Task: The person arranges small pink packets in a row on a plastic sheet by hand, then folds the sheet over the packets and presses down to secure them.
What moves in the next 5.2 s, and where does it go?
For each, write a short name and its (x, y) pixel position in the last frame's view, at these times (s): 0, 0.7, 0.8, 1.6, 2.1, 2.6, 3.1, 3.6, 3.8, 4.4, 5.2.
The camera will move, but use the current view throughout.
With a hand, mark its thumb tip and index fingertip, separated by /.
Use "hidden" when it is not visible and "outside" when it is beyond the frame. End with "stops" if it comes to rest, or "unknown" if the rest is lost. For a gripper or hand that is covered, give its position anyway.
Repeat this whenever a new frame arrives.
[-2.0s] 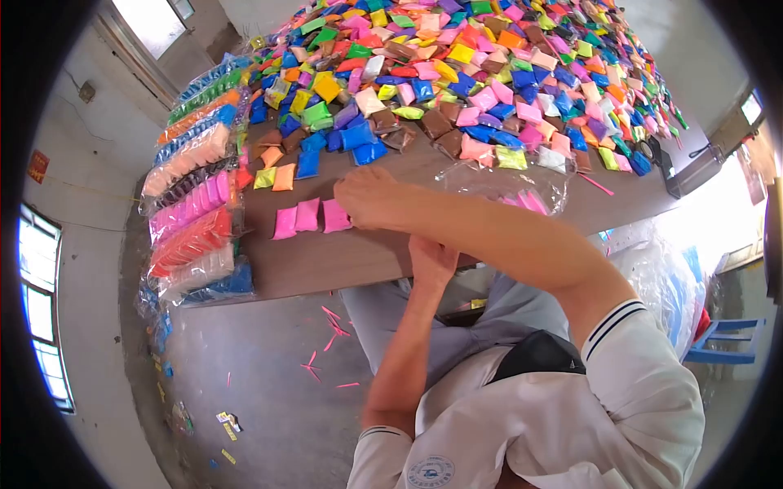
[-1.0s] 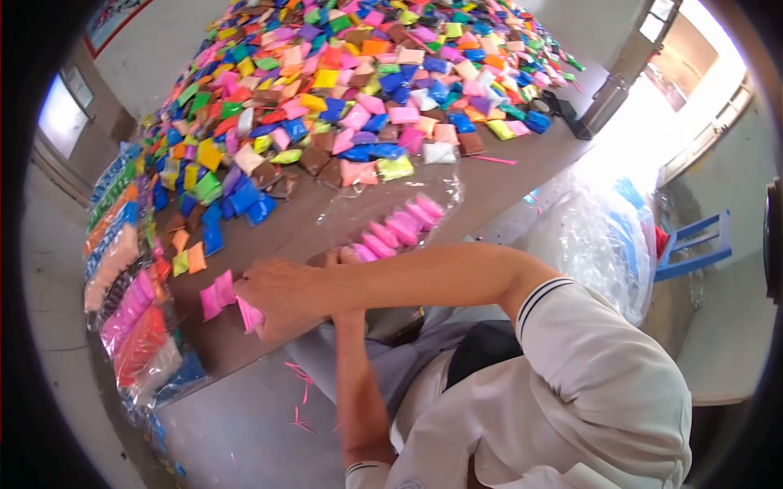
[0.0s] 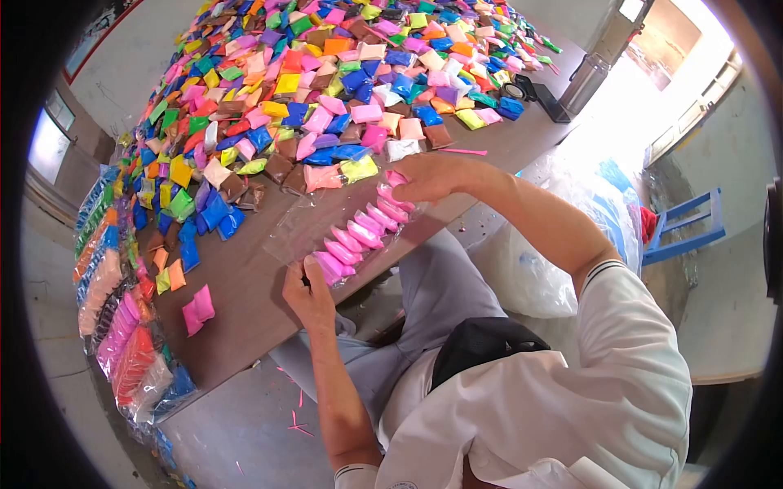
small pink packet: (396, 180) (404, 184) (409, 187) stops
small pink packet: (203, 304) (203, 304) (203, 304) (203, 304) (271, 252) (402, 168) (419, 169) (417, 178) (418, 181) stops
small pink packet: (191, 318) (191, 318) (191, 318) (191, 318) (191, 318) (191, 318) (191, 318) (191, 318) (191, 318) (191, 318) (224, 350)
right hand: (394, 195)/(411, 191) (403, 180)/(414, 181) (412, 188)/(418, 190) (230, 335)/(220, 319) (214, 319)/(210, 310) (415, 177)/(417, 155) (429, 174)/(435, 168) (426, 176)/(427, 175) (425, 179)/(431, 180) (347, 236)/(341, 227) (211, 342)/(203, 331)

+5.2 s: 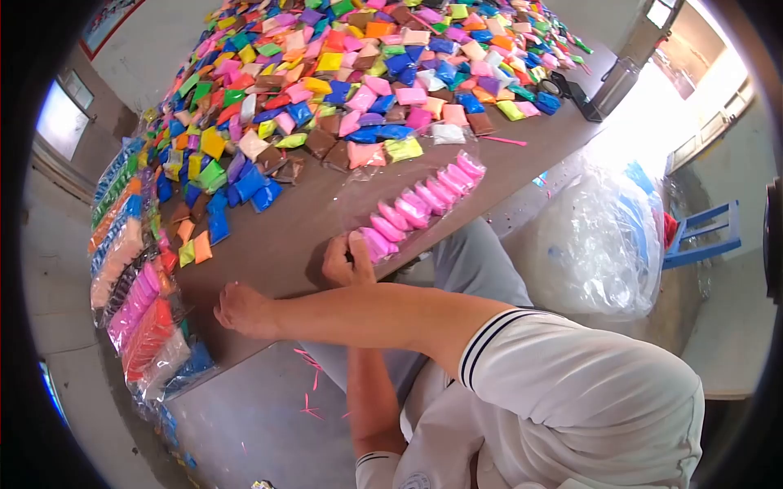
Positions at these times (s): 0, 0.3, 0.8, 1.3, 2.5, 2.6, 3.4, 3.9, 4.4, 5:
small pink packet: (255, 325) (276, 341) (422, 170) (412, 195) (410, 199) (410, 201) hidden hidden hidden hidden
clear plastic wrap with row of pink packets: (414, 204) (411, 203) (407, 208) (404, 212) (408, 213) (409, 214) (410, 211) (407, 215) (397, 218) (383, 225)
left hand: (354, 235)/(355, 239) (353, 234)/(353, 239) (355, 233)/(357, 239) (354, 232)/(356, 238) (354, 233)/(356, 239) (353, 232)/(356, 239) (344, 227)/(347, 248) (343, 224)/(347, 244) (335, 215)/(337, 237) (317, 214)/(321, 239)
right hand: (235, 318)/(228, 305) (274, 328)/(267, 324) (434, 160)/(437, 162) (419, 186)/(416, 172) (416, 204)/(426, 195) (418, 204)/(427, 197) (429, 231)/(383, 202) (422, 234)/(384, 209) (407, 232)/(379, 223) (377, 230)/(337, 217)

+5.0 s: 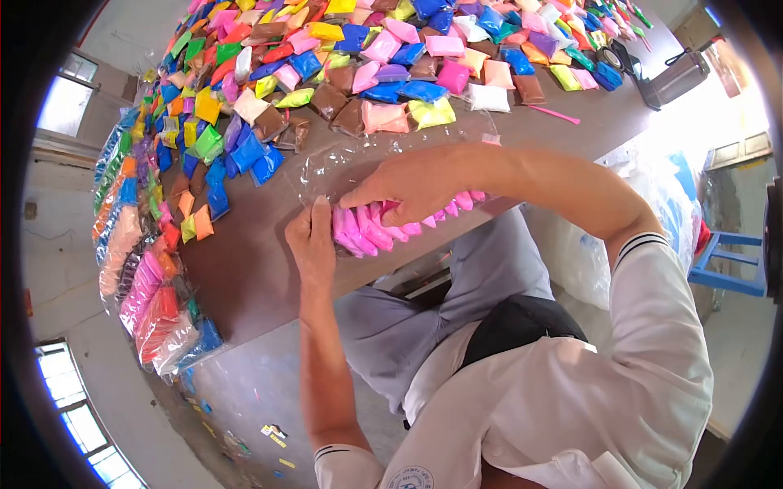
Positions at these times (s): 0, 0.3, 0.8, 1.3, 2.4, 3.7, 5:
clear plastic wrap with row of pink packets: (399, 215) (404, 212) (415, 196) (414, 200) (457, 178) (434, 197) (453, 187)
left hand: (320, 198)/(326, 227) (325, 194)/(333, 216) (322, 190)/(333, 205) (281, 194)/(302, 210) (411, 169)/(387, 190) (381, 176)/(364, 191) (405, 187)/(386, 196)
right hand: (390, 226)/(343, 204) (387, 218)/(350, 220) (428, 208)/(398, 157) (423, 208)/(405, 189) (469, 198)/(465, 159) (430, 188)/(416, 182) (497, 149)/(485, 130)

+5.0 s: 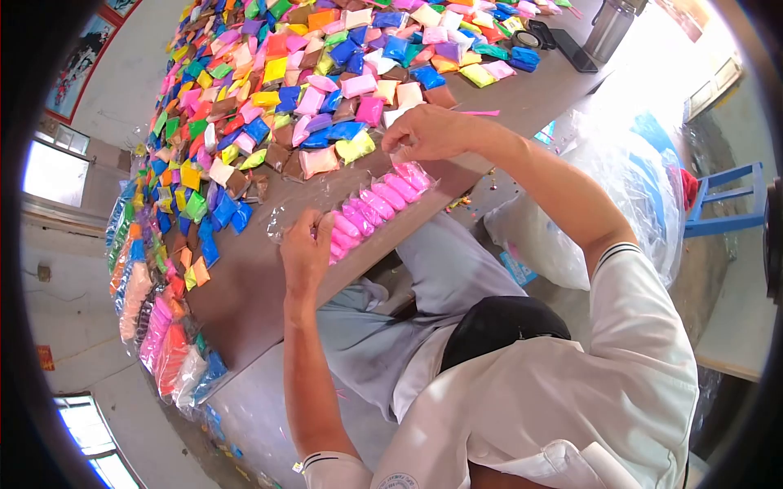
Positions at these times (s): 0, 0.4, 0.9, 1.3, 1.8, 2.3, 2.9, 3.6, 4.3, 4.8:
clear plastic wrap with row of pink packets: (371, 205) (372, 204) (371, 204) (366, 215) (368, 219) (374, 205) (369, 207) (372, 210) (362, 228) (354, 230)
left hand: (331, 214)/(322, 224) (329, 216)/(321, 227) (328, 218)/(320, 226) (327, 218)/(319, 226) (330, 218)/(322, 226) (333, 219)/(324, 226) (332, 217)/(323, 227) (335, 218)/(326, 228) (331, 226)/(327, 226) (273, 244)/(271, 240)
right hand: (399, 163)/(389, 150) (396, 181)/(387, 171) (392, 168)/(381, 162) (354, 218)/(344, 199) (350, 229)/(341, 221) (333, 163)/(335, 160) (347, 181)/(339, 176) (337, 194)/(332, 186) (346, 215)/(345, 209) (357, 218)/(353, 213)

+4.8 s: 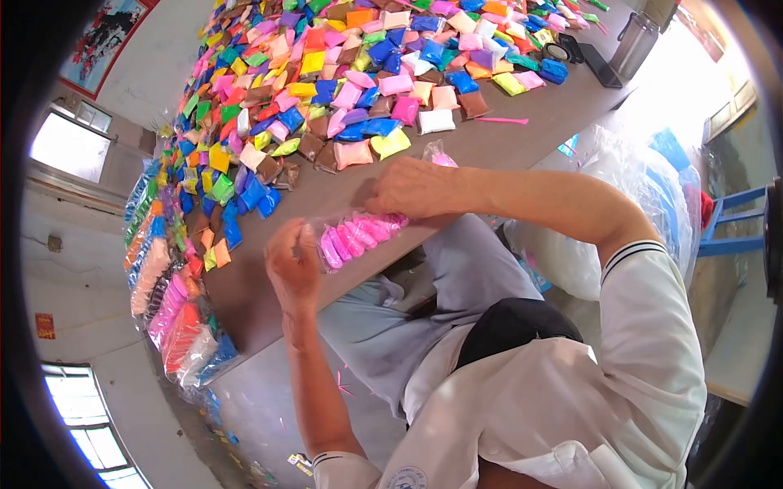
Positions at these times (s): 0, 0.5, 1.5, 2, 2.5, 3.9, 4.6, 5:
left hand: (306, 227)/(303, 224) (270, 239)/(298, 256) (318, 251)/(328, 270) (324, 260)/(328, 269) (324, 261)/(328, 270) stops
right hand: (390, 210)/(386, 205) (393, 213)/(384, 212) (394, 216)/(386, 213) (430, 202)/(429, 193) (435, 156)/(452, 168) (449, 152)/(441, 145) (448, 156)/(438, 141) (411, 230)/(397, 196)

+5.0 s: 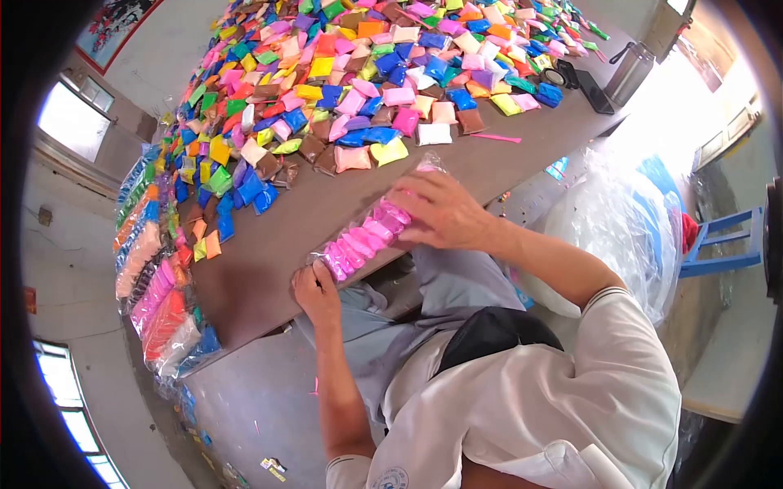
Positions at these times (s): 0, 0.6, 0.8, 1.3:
clear plastic wrap with row of pink packets: (379, 226) (372, 220) (362, 222) (357, 205)
left hand: (319, 262)/(320, 274) (288, 268)/(306, 283) (268, 285)/(290, 298) (287, 304)/(302, 312)
right hand: (405, 233)/(395, 199) (391, 227)/(379, 210) (369, 212)/(375, 201) (345, 192)/(340, 167)

